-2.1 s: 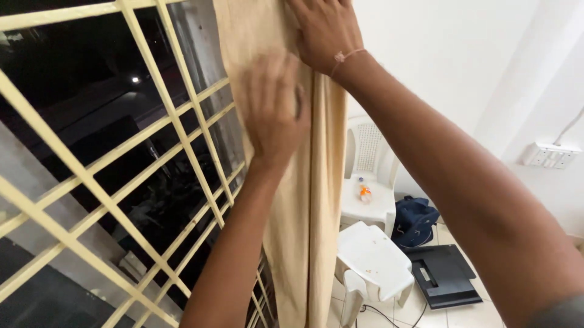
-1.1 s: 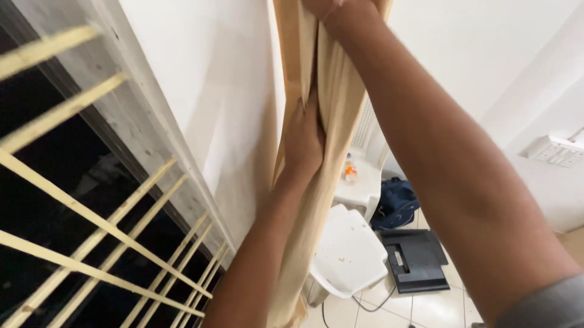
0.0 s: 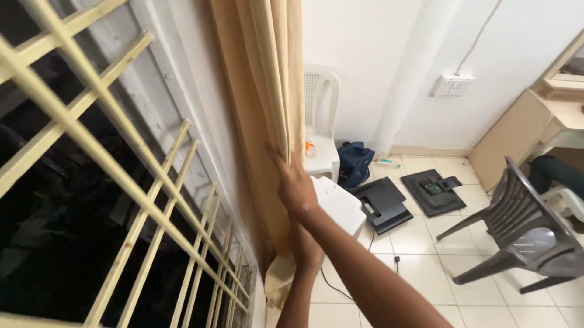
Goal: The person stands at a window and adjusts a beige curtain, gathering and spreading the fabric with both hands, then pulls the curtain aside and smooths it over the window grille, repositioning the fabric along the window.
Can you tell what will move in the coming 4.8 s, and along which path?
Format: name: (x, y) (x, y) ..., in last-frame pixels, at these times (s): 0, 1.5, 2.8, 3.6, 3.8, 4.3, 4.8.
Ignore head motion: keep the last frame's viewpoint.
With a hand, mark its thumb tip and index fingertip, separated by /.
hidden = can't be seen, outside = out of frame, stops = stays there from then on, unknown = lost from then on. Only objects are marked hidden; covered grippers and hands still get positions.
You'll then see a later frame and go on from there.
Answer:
beige curtain: (269, 128) (287, 232) outside outside outside hidden outside
left hand: (318, 218)/(299, 206) (306, 314)/(230, 267) outside outside outside outside outside
right hand: (289, 175)/(269, 146) outside outside unknown

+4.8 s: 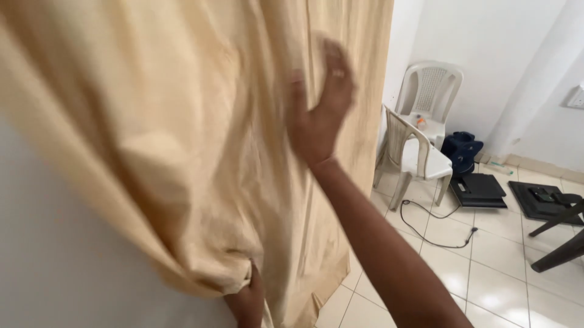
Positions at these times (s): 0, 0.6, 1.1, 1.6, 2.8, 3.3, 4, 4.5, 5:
beige curtain: (219, 137) (222, 156) (208, 158) (222, 142) (133, 264) outside outside outside (162, 241)
left hand: (259, 261)/(253, 261) (234, 231)/(212, 203) (267, 177)/(267, 149) (324, 138)/(314, 109) outside (27, 283)/(16, 225) outside (229, 293)/(214, 292) (292, 210)/(284, 208)
right hand: (292, 81)/(308, 51) (293, 107)/(313, 78) (272, 146)/(271, 121) (281, 167)/(270, 143) (108, 127)/(83, 88) unknown

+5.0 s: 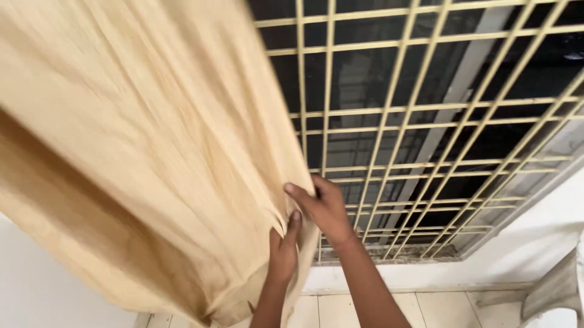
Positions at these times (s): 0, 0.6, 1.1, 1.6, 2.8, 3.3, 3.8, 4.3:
beige curtain: (169, 155) (362, 97) (426, 63) (470, 51) outside outside outside outside
left hand: (296, 213)/(301, 205) (471, 186)/(414, 141) (565, 126)/(569, 108) outside outside outside outside outside
right hand: (289, 186)/(289, 182) (548, 141)/(527, 148) (583, 148)/(583, 155) outside outside outside outside outside

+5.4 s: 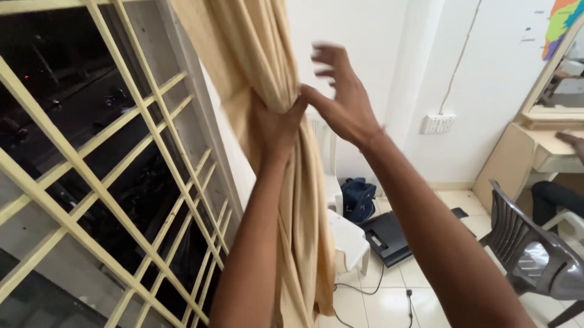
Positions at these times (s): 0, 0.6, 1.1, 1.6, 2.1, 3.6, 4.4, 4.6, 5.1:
beige curtain: (287, 155) (311, 175) (285, 180) (297, 180) (279, 195) (259, 286) outside outside outside
left hand: (306, 91)/(276, 80) (299, 94)/(250, 71) (282, 87)/(263, 75) (303, 167)/(294, 163) (294, 196)/(283, 192) outside/(280, 323) outside outside outside
right hand: (298, 99)/(315, 53) (301, 92)/(321, 73) (291, 111)/(304, 79) (243, 30)/(255, 44) (241, 93)/(265, 67) (241, 192)/(257, 164) outside/(228, 319) outside outside

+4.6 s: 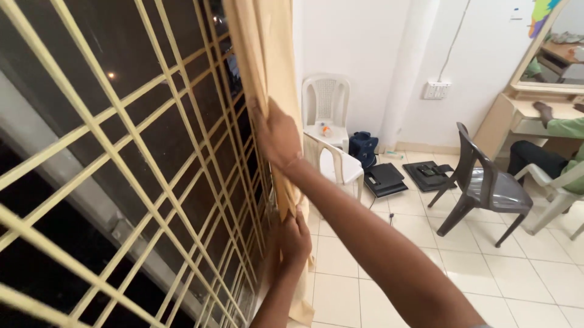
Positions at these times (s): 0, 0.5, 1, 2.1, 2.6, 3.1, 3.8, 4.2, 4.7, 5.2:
beige curtain: (281, 169) (280, 170) (268, 192) (229, 232) (163, 260) (82, 311) (134, 208) (119, 171) (145, 156) (212, 149)
left hand: (301, 211)/(302, 210) (289, 241)/(288, 237) (252, 196)/(249, 183) outside/(252, 326) outside outside (174, 324)/(131, 315) (233, 244)/(212, 225) (234, 234)/(208, 224) (289, 182)/(262, 167)
right hand: (260, 99)/(263, 110) (244, 94)/(254, 97) (212, 107)/(230, 104) (220, 275)/(210, 270) outside outside (256, 205)/(270, 177) (221, 241)/(215, 229) (252, 141)/(262, 134) (329, 125)/(331, 123)

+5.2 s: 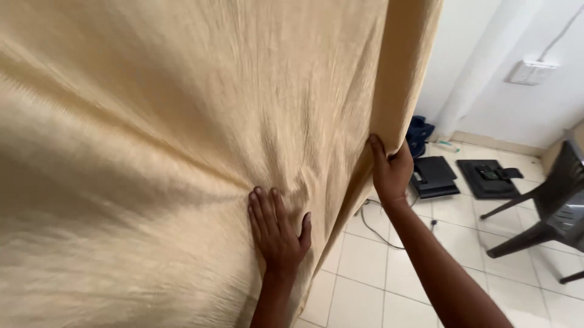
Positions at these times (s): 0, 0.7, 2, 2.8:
beige curtain: (210, 155) (257, 117) (283, 91) (342, 125)
left hand: (306, 211)/(273, 189) (377, 174)/(368, 139) (360, 122)/(336, 101) (361, 110)/(315, 61)
right hand: (375, 139)/(379, 134) (382, 113)/(366, 91) (398, 120)/(466, 67) (376, 95)/(392, 91)

